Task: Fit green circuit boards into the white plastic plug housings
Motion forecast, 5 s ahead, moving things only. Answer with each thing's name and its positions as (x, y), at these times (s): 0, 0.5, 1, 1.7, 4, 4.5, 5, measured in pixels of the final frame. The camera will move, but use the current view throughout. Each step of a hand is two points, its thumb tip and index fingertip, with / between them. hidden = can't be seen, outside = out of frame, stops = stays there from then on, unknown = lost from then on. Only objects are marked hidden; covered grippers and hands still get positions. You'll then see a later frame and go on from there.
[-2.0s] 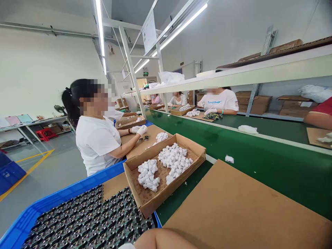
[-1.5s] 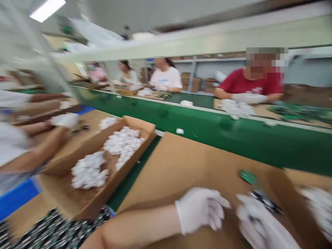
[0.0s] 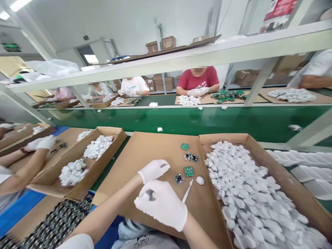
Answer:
green circuit board: (189, 172) (192, 172) (171, 146) (151, 134) hidden hidden (136, 140)
left hand: (171, 167)/(170, 166) (196, 174)/(195, 169) (174, 140)/(177, 140) (146, 126)/(157, 125) (117, 143)/(145, 138) (120, 138)/(147, 135) (125, 129)/(142, 131)
right hand: (137, 202)/(142, 202) (167, 205)/(160, 197) (187, 159)/(184, 157) (161, 133)/(159, 134) unknown

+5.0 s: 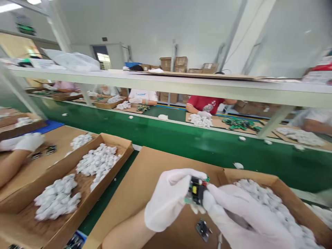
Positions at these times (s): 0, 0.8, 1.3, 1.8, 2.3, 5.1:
green circuit board: (196, 191) (193, 185) (196, 190) (196, 194) (185, 177) hidden
white plastic plug housing: hidden (203, 193) (200, 188) (197, 185) (194, 181) hidden
left hand: (193, 177)/(207, 179) (189, 169)/(198, 176) (192, 172)/(203, 185) (194, 175)/(202, 189) (180, 163)/(188, 166) unknown

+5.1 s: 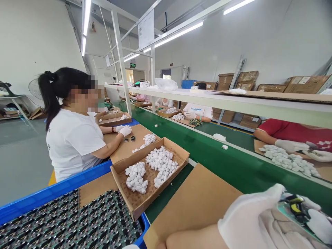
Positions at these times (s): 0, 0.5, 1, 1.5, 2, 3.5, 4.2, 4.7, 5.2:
green circuit board: hidden (305, 219) (313, 219) outside outside outside outside outside outside

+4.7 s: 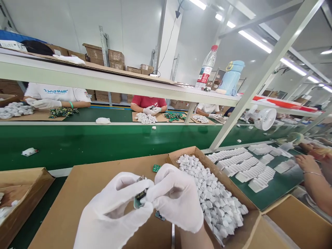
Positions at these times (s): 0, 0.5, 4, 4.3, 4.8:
green circuit board: (141, 197) (139, 197) (147, 197) (143, 196) (137, 198)
white plastic plug housing: hidden hidden (153, 197) (149, 197) (145, 197)
left hand: (149, 196)/(148, 192) (148, 193)/(147, 194) (146, 182)/(158, 199) (142, 181)/(148, 210) (134, 182)/(138, 200)
right hand: (143, 206)/(145, 202) (143, 200)/(141, 210) (146, 212)/(156, 172) (140, 220)/(151, 176) (139, 215)/(142, 182)

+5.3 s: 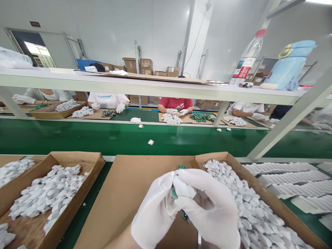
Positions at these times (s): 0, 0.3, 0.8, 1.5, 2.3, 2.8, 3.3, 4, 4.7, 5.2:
green circuit board: (175, 189) (176, 188) (175, 193) (169, 207) (170, 198) (172, 202) (169, 195) (167, 188) (165, 194) (178, 198)
white plastic plug housing: (183, 187) (183, 189) (184, 195) (179, 203) (180, 207) (180, 213) (177, 197) (173, 188) (171, 189) (182, 193)
left hand: (177, 174)/(183, 193) (171, 179)/(178, 189) (173, 178)/(180, 185) (178, 183)/(180, 196) (177, 194)/(173, 194) unknown
right hand: (181, 194)/(180, 179) (178, 194)/(180, 178) (175, 203)/(180, 172) unknown

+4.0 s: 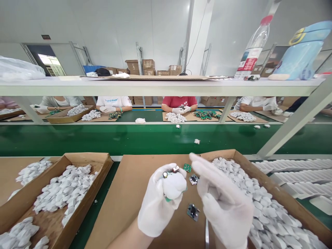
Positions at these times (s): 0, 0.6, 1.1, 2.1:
green circuit board: (169, 185) (167, 191) (179, 195) (177, 185)
white plastic plug housing: (174, 185) (173, 187) (183, 191) (182, 185)
left hand: (164, 176)/(173, 169) (164, 175)/(172, 190) (175, 178)/(180, 193) (171, 171)/(182, 186)
right hand: (196, 190)/(192, 166) (180, 195)/(178, 177) (181, 188)/(187, 198) (184, 202)/(197, 159)

